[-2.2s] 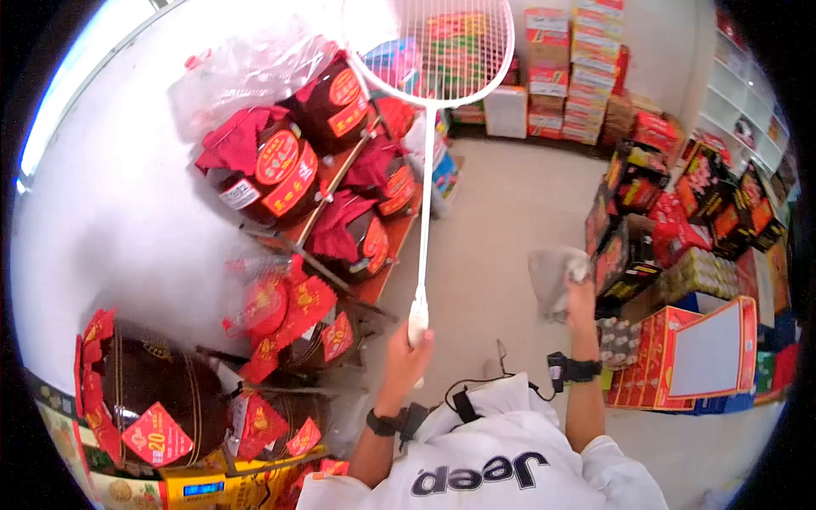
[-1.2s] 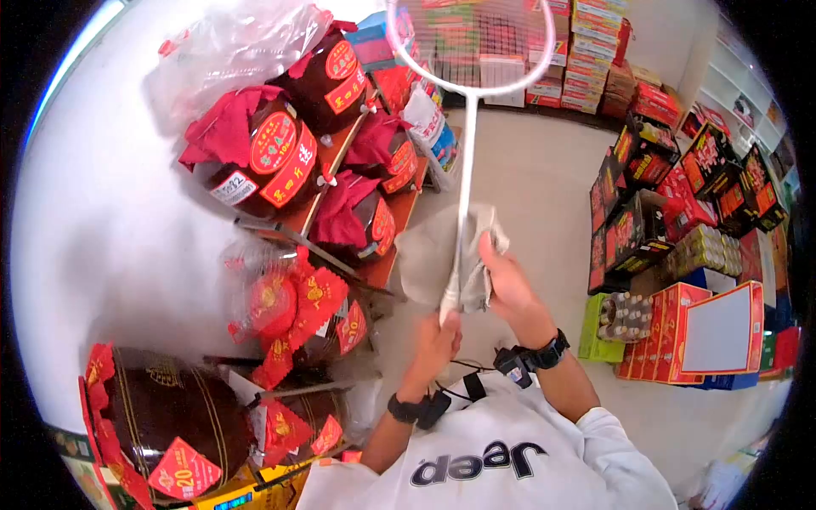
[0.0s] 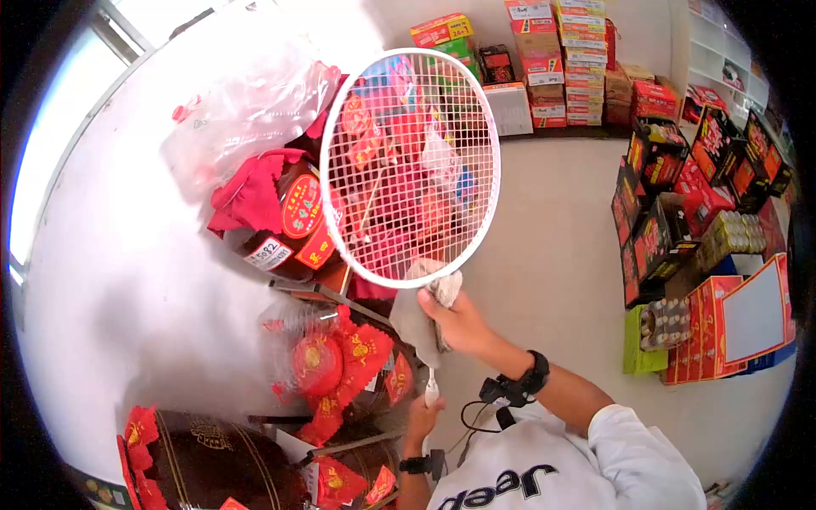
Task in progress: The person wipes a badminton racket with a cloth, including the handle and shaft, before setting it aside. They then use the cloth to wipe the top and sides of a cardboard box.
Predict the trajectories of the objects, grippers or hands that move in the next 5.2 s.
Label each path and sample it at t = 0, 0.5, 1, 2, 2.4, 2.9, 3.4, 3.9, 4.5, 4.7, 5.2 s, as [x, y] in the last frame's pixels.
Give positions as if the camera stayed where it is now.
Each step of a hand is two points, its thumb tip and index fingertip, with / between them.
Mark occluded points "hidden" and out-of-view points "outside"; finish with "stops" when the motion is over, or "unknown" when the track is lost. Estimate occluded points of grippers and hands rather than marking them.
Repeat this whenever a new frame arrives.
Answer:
white badminton racket: [422, 288] [394, 325] [407, 342] [417, 333] [442, 341] [440, 351] [447, 328] [474, 349] [485, 358] [487, 366] [476, 331]
grey-beige cloth: [422, 310] [412, 331] [471, 303] [470, 271] [487, 272] [499, 276] [497, 246] [514, 275] [526, 278] [532, 293] [515, 295]
left hand: [441, 398]/[439, 402] [354, 362]/[360, 331] [316, 338]/[329, 328] [386, 361]/[381, 352] [425, 366]/[419, 356] [449, 355]/[448, 347] [428, 372]/[422, 360] [434, 380]/[426, 376] [445, 379]/[438, 375] [454, 379]/[445, 374] [472, 343]/[466, 336]
right hand: [421, 291]/[416, 283] [408, 324]/[404, 299] [461, 293]/[452, 287] [477, 291]/[466, 277] [471, 322]/[473, 278] [449, 340]/[441, 322] [495, 271]/[490, 252] [541, 284]/[529, 262] [547, 313]/[540, 280] [544, 334]/[539, 294] [511, 309]/[507, 281]

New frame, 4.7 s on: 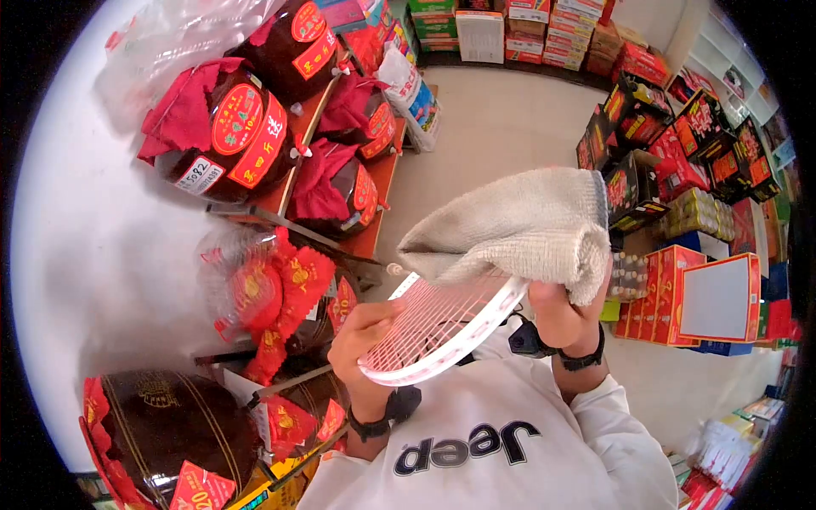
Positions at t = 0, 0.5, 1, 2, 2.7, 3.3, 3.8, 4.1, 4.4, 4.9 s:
white badminton racket: [444, 319] [429, 269] [451, 285] [468, 277] [402, 159] [419, 160] [418, 164] [411, 170] [415, 150] [405, 149]
grey-beige cloth: [516, 229] [488, 228] [636, 106] [499, 178] [431, 242] [402, 212] [413, 252] [410, 252] [399, 227] [394, 224]
left hand: [400, 327]/[388, 321] [423, 280]/[416, 273] [404, 328]/[397, 326] [398, 343]/[395, 340] [432, 318]/[415, 329] [436, 342]/[424, 352] [435, 379]/[427, 383] [436, 384]/[432, 385] [433, 378]/[439, 368] [425, 375]/[421, 371]
right hand: [531, 290]/[526, 232] [481, 247]/[478, 208] [662, 105]/[659, 87] [461, 268]/[444, 248] [457, 230]/[457, 214] [447, 186]/[413, 192] [453, 154]/[406, 148] [457, 156]/[407, 157] [443, 144]/[409, 151] [457, 129]/[392, 141]

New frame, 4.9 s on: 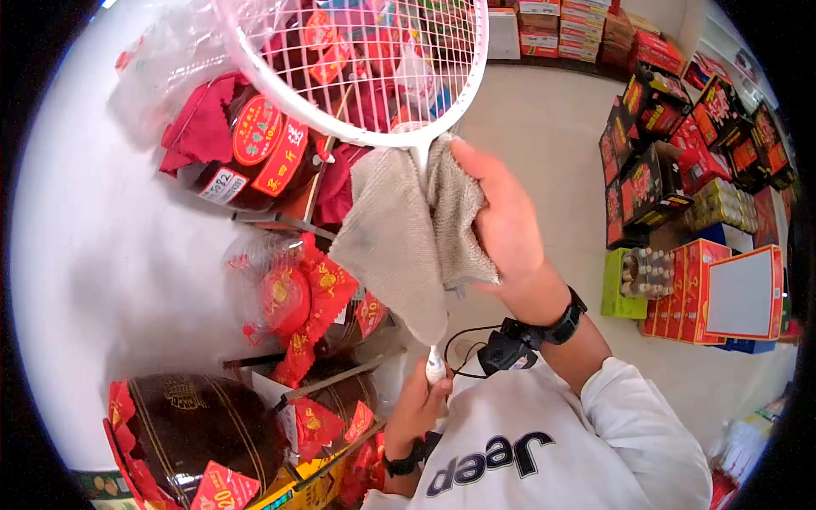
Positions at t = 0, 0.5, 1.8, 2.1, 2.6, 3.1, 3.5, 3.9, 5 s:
white badminton racket: [421, 156] [391, 177] [411, 139] [460, 95] [392, 91] [318, 111] [373, 109] [389, 109] [435, 91]
grey-beige cloth: [411, 232] [371, 246] [397, 225] [437, 188] [401, 274] [425, 234] [373, 291] [382, 283] [386, 283]
left hand: [449, 378]/[445, 374] [440, 381]/[435, 379] [427, 372]/[449, 346] [443, 375]/[448, 376] [408, 361]/[437, 385] [401, 351]/[420, 356] [432, 345]/[419, 336] [445, 371]/[437, 342] [420, 355]/[447, 328]
right hand: [468, 134]/[406, 150] [383, 183]/[378, 215] [428, 143]/[393, 154] [497, 92]/[434, 95] [440, 189]/[388, 207] [448, 181]/[427, 198] [398, 264]/[383, 263] [417, 247]/[397, 256] [418, 276]/[414, 235]

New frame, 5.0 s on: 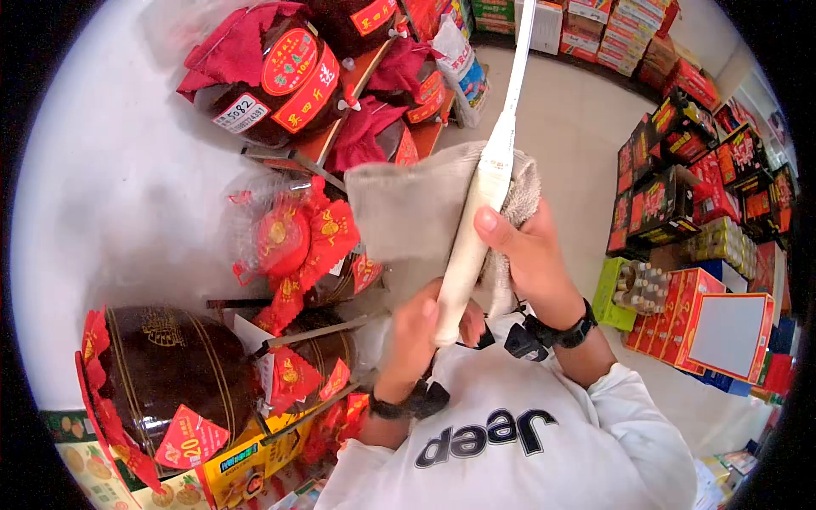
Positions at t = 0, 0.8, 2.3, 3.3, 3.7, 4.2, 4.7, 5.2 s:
white badminton racket: [523, 45] [464, 52] [204, 130] [234, 116] [207, 149] [184, 251] [235, 199] [450, 224]
grey-beige cloth: [433, 219] [435, 224] [476, 264] [454, 213] [464, 254] [467, 256] [445, 279] [381, 282]
left hand: [449, 307]/[475, 285] [453, 306]/[469, 306] [302, 216]/[328, 215] [448, 196]/[444, 193] [481, 199]/[475, 198] [444, 216]/[443, 210] [442, 223]/[449, 217] [373, 246]/[364, 223]
right hand: [476, 215]/[468, 177] [478, 190]/[452, 187] [485, 268]/[484, 257] [459, 262]/[472, 220] [477, 237]/[486, 217] [479, 232]/[496, 217] [485, 245]/[490, 225] [600, 261]/[610, 259]

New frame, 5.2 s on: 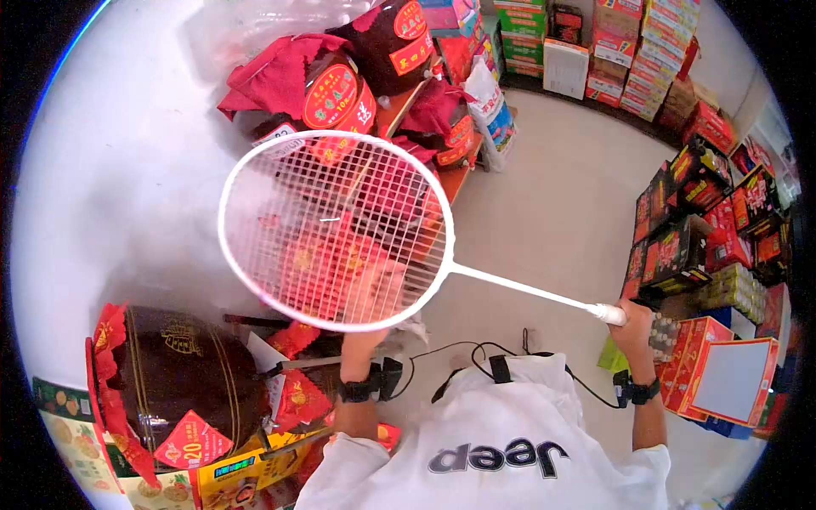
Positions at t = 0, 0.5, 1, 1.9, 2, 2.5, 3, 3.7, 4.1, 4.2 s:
white badminton racket: [472, 273] [457, 274] [381, 292] [410, 312] [417, 321] [527, 269] [586, 242] [607, 215] [632, 219] [637, 223]
grey-beige cloth: [405, 325] [329, 325] [329, 373] [319, 359] [327, 361] [435, 377] [494, 384] [486, 384] [478, 392] [479, 397]
left hand: [401, 291]/[394, 269] [263, 296]/[287, 294] [246, 346]/[262, 357] [274, 313]/[289, 320] [277, 317]/[295, 322] [384, 334]/[400, 345] [459, 340]/[466, 354] [454, 341]/[459, 355] [445, 354]/[450, 367] [444, 358]/[449, 372]
right hand: [609, 315]/[618, 314] [610, 289]/[617, 288] [569, 246]/[575, 236] [554, 358]/[572, 347] [559, 360]/[576, 353] [617, 341]/[629, 340] [624, 343]/[631, 331] [656, 320]/[627, 323] [639, 320]/[616, 321] [637, 323]/[619, 328]

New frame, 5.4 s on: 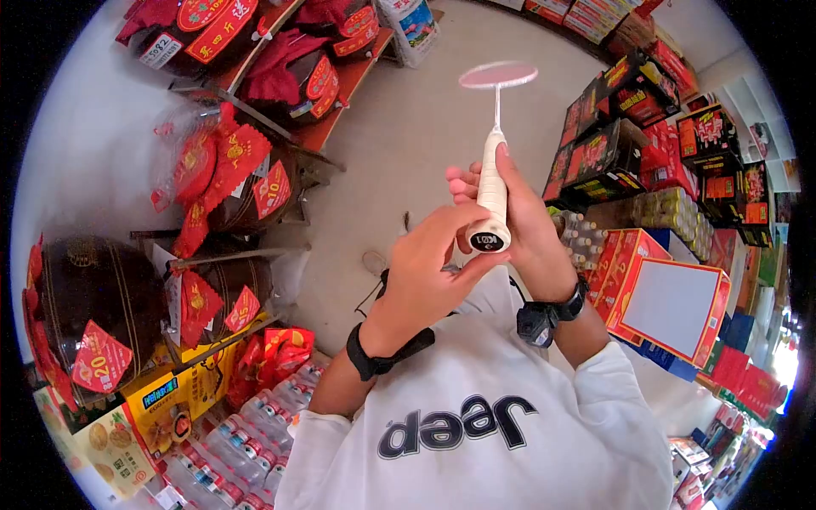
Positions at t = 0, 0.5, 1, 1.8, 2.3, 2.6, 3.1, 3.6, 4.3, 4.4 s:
white badminton racket: [497, 97] [514, 25] [506, 15] outside outside outside [333, 117] [370, 172] [527, 210] [561, 225]
grey-beige cloth: hidden [458, 268] [463, 280] [438, 290] [434, 281] [432, 276] [311, 240] [297, 275] [388, 310] [388, 323]
left hand: [502, 256]/[482, 211] [483, 252]/[457, 201] [485, 229]/[477, 219] [462, 221]/[455, 232] [456, 230]/[451, 234] [441, 232]/[436, 233] [234, 205]/[253, 200] [306, 314]/[293, 305] [367, 286]/[367, 286] [373, 290]/[373, 289]
right hand: [506, 144]/[478, 167] [502, 131]/[473, 134] [487, 125]/[458, 112] [519, 141]/[507, 102] [508, 132]/[509, 108] [499, 155]/[503, 143] [505, 219]/[510, 202] [516, 273]/[523, 257] [515, 379]/[520, 384] [519, 385]/[523, 392]

